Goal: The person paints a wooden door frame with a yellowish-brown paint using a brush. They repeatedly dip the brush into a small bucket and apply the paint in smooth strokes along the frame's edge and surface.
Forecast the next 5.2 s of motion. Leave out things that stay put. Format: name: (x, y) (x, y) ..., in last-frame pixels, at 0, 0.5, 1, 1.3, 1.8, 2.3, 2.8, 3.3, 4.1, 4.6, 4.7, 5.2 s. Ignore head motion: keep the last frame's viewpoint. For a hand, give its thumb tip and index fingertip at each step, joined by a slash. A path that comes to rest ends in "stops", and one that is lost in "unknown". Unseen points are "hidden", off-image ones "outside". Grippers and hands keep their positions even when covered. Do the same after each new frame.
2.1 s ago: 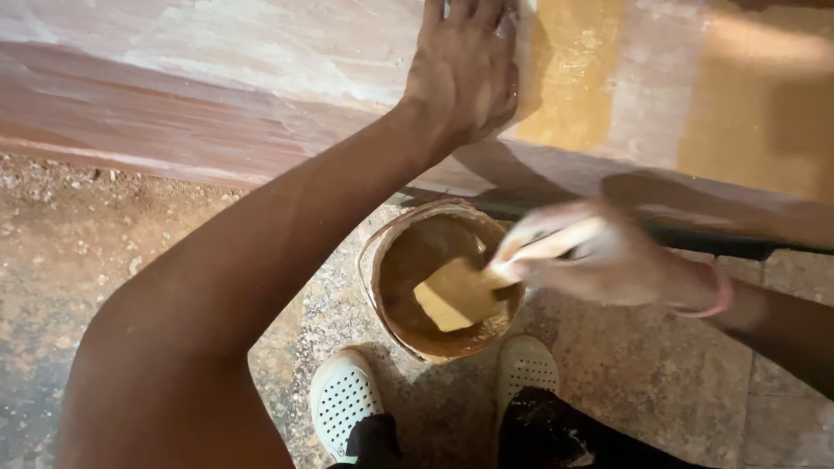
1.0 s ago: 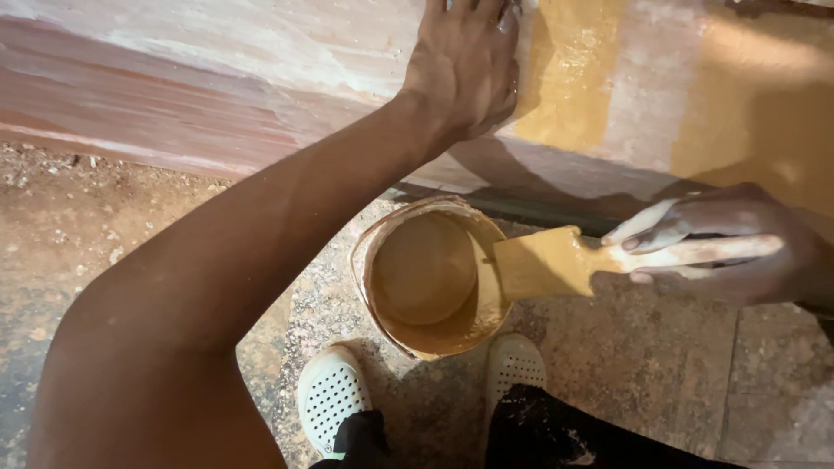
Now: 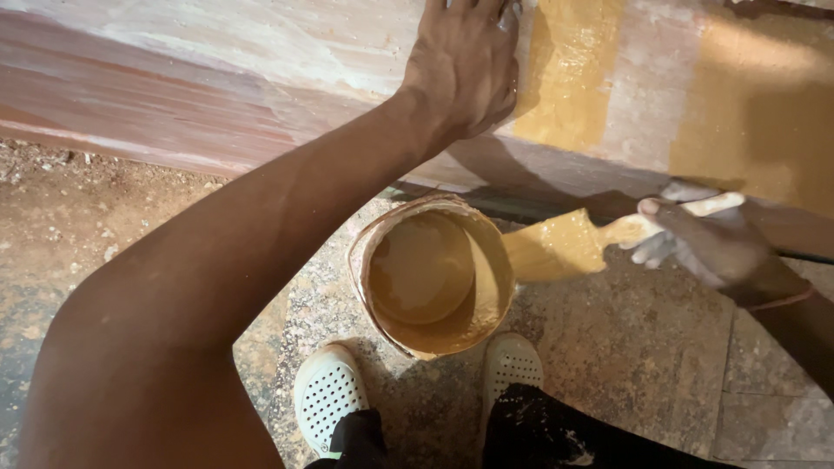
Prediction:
wooden-handled paintbrush: (610, 234) (577, 249) (781, 48) (724, 22) (712, 10) (716, 25) (698, 109) (707, 190) (712, 144) (701, 118) (674, 143) (675, 226)
right hand: (655, 210)/(646, 221) (629, 225)/(611, 229) (672, 170)/(677, 149) (691, 90)/(705, 66) (681, 29)/(698, 8) (699, 58)/(714, 30) (681, 151)/(689, 121) (690, 244)/(690, 213) (689, 198)/(689, 150) (685, 202)/(683, 144) (674, 223)/(667, 167) (677, 303)/(657, 246)

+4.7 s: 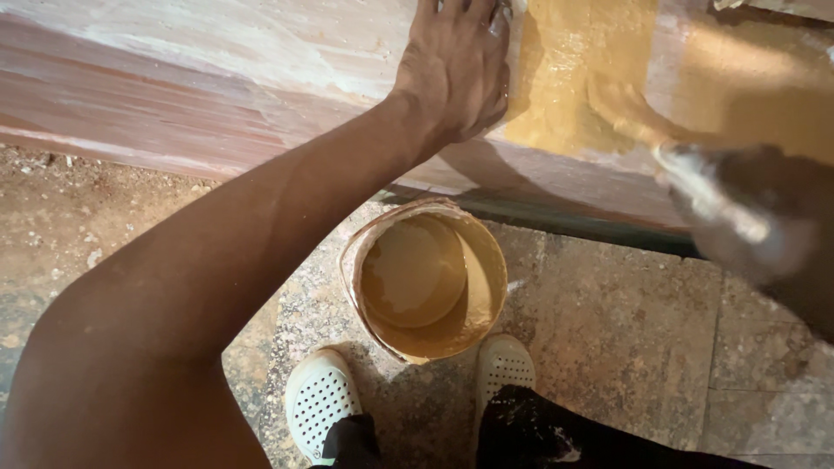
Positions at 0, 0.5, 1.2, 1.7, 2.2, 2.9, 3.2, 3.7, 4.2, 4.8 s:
wooden-handled paintbrush: (662, 146) (662, 228) (690, 76) (709, 50) (732, 50) (748, 102) (766, 65) (771, 154) (748, 117) (770, 138)
right hand: (662, 225)/(655, 169) (664, 304)/(645, 247) (694, 154)/(693, 106) (709, 88)/(719, 33) (714, 98)/(724, 47) (735, 132)/(738, 89) (732, 120)/(733, 81) (736, 150)/(736, 115) (712, 163)/(710, 132) (697, 240)/(693, 214)

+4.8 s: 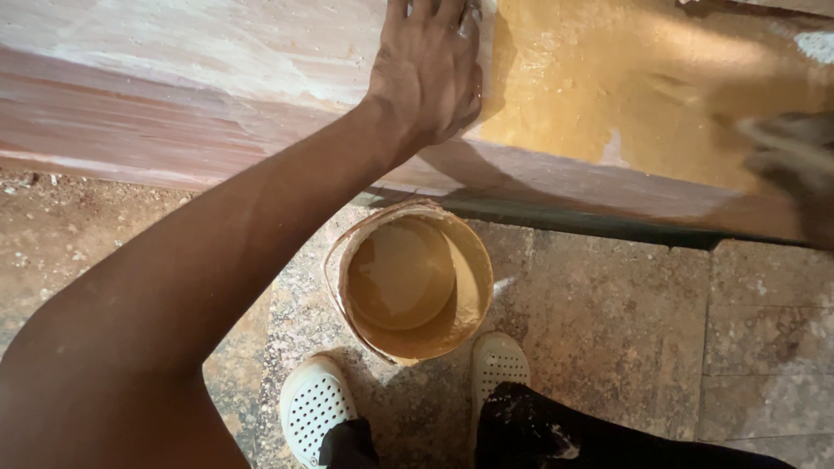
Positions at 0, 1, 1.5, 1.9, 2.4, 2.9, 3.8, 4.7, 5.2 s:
wooden-handled paintbrush: (743, 124) (662, 232) (712, 143) (709, 153) (714, 103) (696, 186) (683, 107) outside (669, 117)
right hand: (679, 227)/(674, 202) (675, 259)/(668, 242) (689, 210)/(686, 195) (694, 184)/(691, 171) (688, 176)/(687, 165) (691, 209)/(690, 200) (719, 123)/(713, 128) (694, 39)/(682, 32) (732, 82)/(699, 76)

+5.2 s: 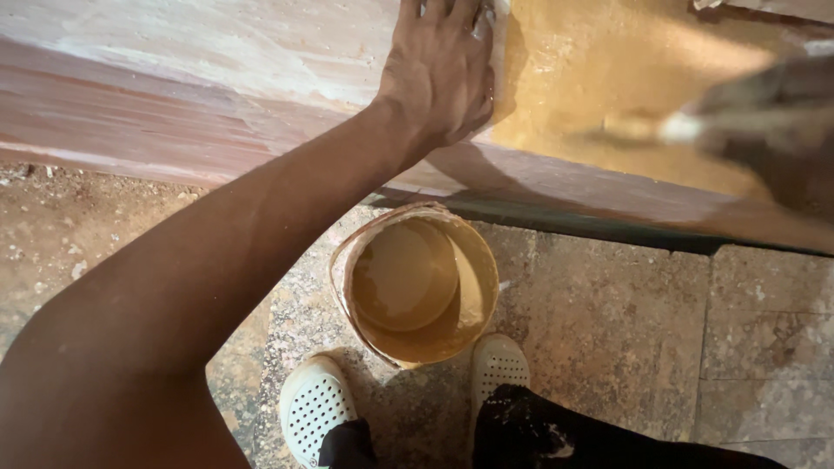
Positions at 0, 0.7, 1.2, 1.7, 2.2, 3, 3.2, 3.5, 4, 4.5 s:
wooden-handled paintbrush: (675, 128) (654, 25) (684, 158) (691, 41) (682, 214) (717, 8) (704, 10) (713, 10) (617, 175) (494, 281)
left hand: (484, 70)/(474, 15) (481, 68)/(473, 10) (484, 69)/(475, 4) (480, 72)/(470, 14) (480, 72)/(466, 15) (482, 72)/(472, 17) (482, 68)/(467, 15) (486, 68)/(470, 16) (484, 70)/(476, 13) (492, 64)/(488, 5)
right hand: (739, 95)/(706, 88) (710, 85)/(695, 66) (700, 129)/(687, 110) (704, 126)/(693, 106) (697, 133)/(686, 113) (680, 59)/(676, 40) (674, 58)/(671, 40) (681, 59)/(677, 40) (684, 181)/(673, 153) (531, 319)/(512, 289)

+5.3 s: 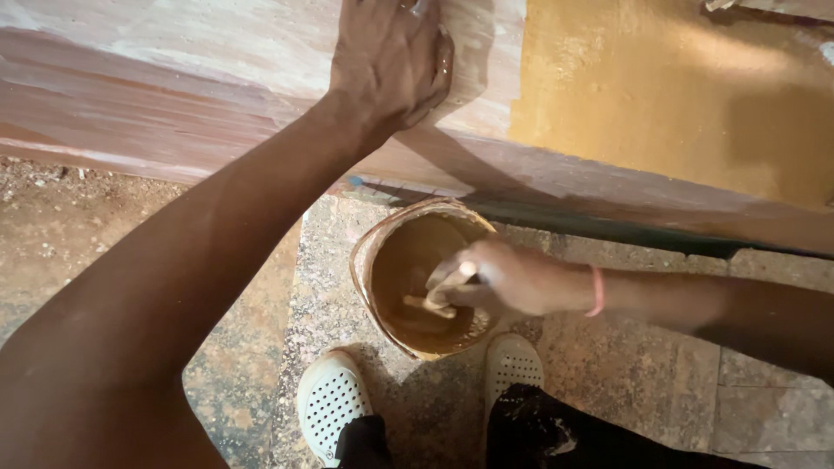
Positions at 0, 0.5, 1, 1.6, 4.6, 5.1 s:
wooden-handled paintbrush: (443, 289) (539, 309) (587, 319) (571, 247) hidden (627, 1)
left hand: (438, 38)/(426, 11) (448, 55)/(431, 19) (429, 51)/(411, 54) (444, 42)/(431, 8) (447, 39)/(433, 10) (449, 40)/(429, 19)
right hand: (464, 287)/(443, 287) (593, 324)/(561, 324) (667, 352)/(617, 341) (636, 221)/(605, 227) unknown

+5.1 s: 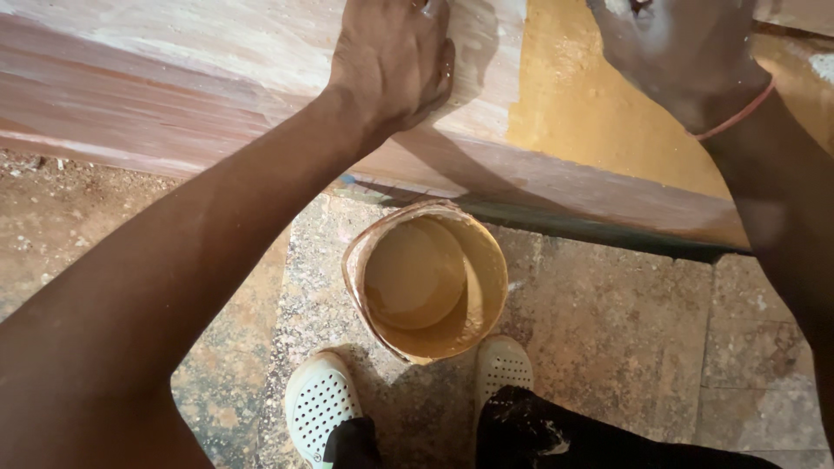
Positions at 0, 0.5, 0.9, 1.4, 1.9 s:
wooden-handled paintbrush: (625, 5) (615, 11) (563, 125) (582, 20) (537, 226)
right hand: outside/(628, 10) (583, 23)/outside (612, 150)/(595, 131) (587, 42)/(598, 24) (578, 274)/(571, 256)

